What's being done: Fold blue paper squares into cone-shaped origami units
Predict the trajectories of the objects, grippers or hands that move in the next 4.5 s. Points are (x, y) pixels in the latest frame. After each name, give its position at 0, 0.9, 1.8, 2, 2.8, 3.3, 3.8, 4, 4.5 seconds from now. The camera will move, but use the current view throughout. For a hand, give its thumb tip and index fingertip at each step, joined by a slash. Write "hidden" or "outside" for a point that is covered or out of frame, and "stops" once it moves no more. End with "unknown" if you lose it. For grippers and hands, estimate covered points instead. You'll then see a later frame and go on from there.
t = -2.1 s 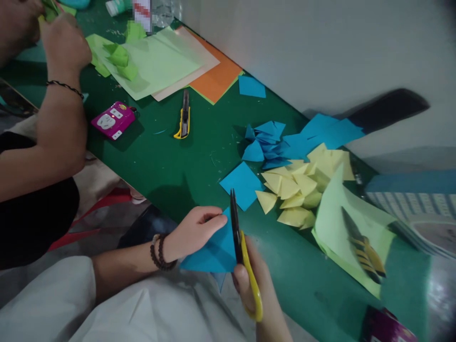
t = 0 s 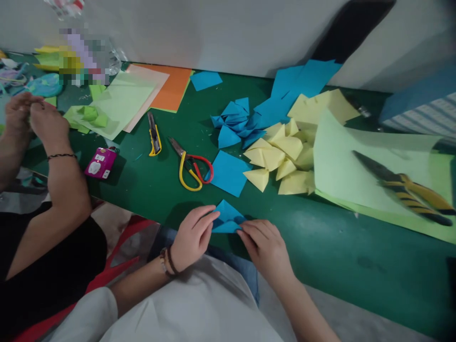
left hand: (208, 224)/(222, 211) (217, 224)/(228, 216) (219, 226)/(227, 217) (218, 227)/(227, 217) (217, 224)/(228, 216) (212, 216)/(227, 217) (211, 213)/(226, 216) (212, 215)/(227, 217) (209, 214)/(232, 218)
right hand: (239, 230)/(236, 228) (235, 213)/(229, 206) (249, 234)/(246, 229) (230, 253)/(229, 246) (267, 238)/(269, 236) (224, 225)/(224, 232) (201, 227)/(202, 238) (212, 235)/(208, 233) (249, 232)/(243, 221)

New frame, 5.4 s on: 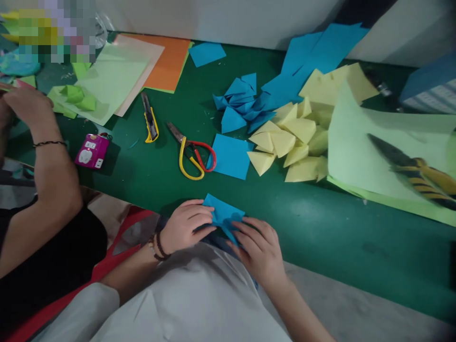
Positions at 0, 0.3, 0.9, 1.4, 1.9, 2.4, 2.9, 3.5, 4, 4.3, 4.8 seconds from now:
left hand: (213, 226)/(213, 226) (212, 215)/(217, 207) (216, 216)/(216, 210) (216, 216)/(217, 209) (214, 218)/(216, 210) (212, 218)/(215, 209) (210, 220)/(216, 209) (195, 221)/(215, 210) (196, 216)/(215, 210) (206, 218)/(215, 211) (206, 214)/(225, 208)
right hand: (232, 237)/(230, 232) (238, 218)/(237, 205) (238, 219)/(232, 212) (238, 219)/(233, 212) (237, 218)/(232, 211) (217, 258)/(214, 247) (221, 259)/(220, 246) (219, 222)/(220, 226) (201, 220)/(203, 228) (217, 223)/(217, 227) (243, 230)/(250, 223)

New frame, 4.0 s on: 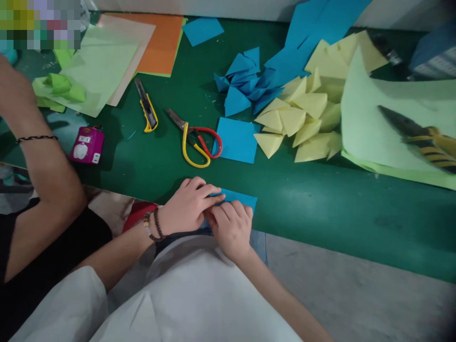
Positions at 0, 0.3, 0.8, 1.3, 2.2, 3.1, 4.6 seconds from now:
blue origami paper square: (234, 199) (234, 198) (238, 206) (248, 205) (236, 196) (238, 196) (243, 197)
left hand: (206, 206)/(225, 198) (216, 206)/(225, 199) (216, 203)/(236, 195) (237, 203)/(240, 211) (223, 199)/(234, 194) (231, 205)/(241, 200) (228, 206)/(239, 199)
right hand: (211, 209)/(214, 217) (228, 211)/(228, 215) (256, 215)/(262, 208) (247, 230)/(249, 220) (250, 194)/(245, 191) (250, 192)/(244, 191) (235, 247)/(233, 230)

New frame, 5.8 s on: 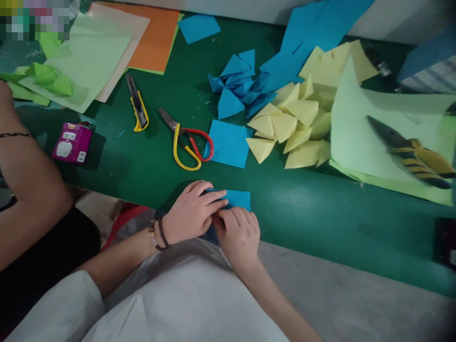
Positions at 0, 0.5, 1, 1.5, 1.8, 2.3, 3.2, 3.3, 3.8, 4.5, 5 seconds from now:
blue origami paper square: (231, 199) (231, 201) (228, 201) (227, 199) (230, 205) (233, 204) (234, 193) stops
left hand: (212, 211)/(227, 202) (207, 208)/(233, 193) (203, 198)/(227, 190) (203, 200)/(225, 190) (214, 206)/(231, 197) (220, 209)/(224, 211) (217, 206)/(227, 202) (217, 207)/(226, 202) (217, 212)/(232, 208) stops
right hand: (218, 212)/(220, 220) (217, 212)/(222, 216) (214, 217)/(211, 209) (199, 208)/(209, 210) (245, 207)/(255, 195) (243, 223)/(239, 224) (239, 208)/(238, 209) (239, 209)/(237, 208) (239, 205)/(236, 205) (238, 205)/(235, 204) (252, 216)/(249, 211)

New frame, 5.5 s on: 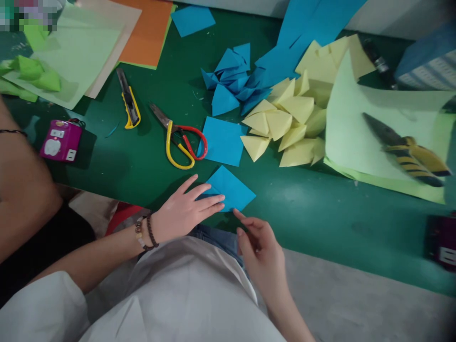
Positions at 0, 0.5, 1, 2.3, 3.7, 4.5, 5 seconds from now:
left hand: (207, 211)/(224, 206) (203, 204)/(229, 193) (205, 206)/(227, 195) (213, 236)/(223, 217) (216, 241)/(227, 219) (215, 239)/(227, 219) (214, 238)/(233, 213)
right hand: (240, 229)/(242, 225) (234, 210)/(233, 212) (215, 216)/(212, 221) (238, 205)/(232, 197) (241, 205)/(235, 201) (256, 223)/(258, 222) (239, 211)/(237, 215)

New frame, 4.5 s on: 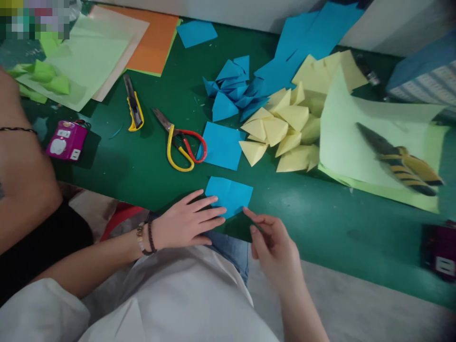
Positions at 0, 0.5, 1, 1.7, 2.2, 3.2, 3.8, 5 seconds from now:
blue origami paper square: (228, 197) (229, 196) (230, 196) (235, 204) (232, 201) (232, 201) (235, 200) (237, 200)
left hand: (212, 241)/(224, 222) (211, 240)/(230, 215) (210, 238)/(225, 219) (216, 238)/(224, 218) (216, 240)/(224, 222) (215, 241)/(229, 224) (217, 243)/(230, 225) (217, 241)/(234, 216)
right hand: (253, 226)/(255, 225) (236, 214)/(234, 218) (260, 208)/(254, 195) (247, 226)/(238, 223) (238, 209)/(233, 198) (238, 206)/(232, 198) (249, 214)/(246, 207) (242, 217)/(242, 223)

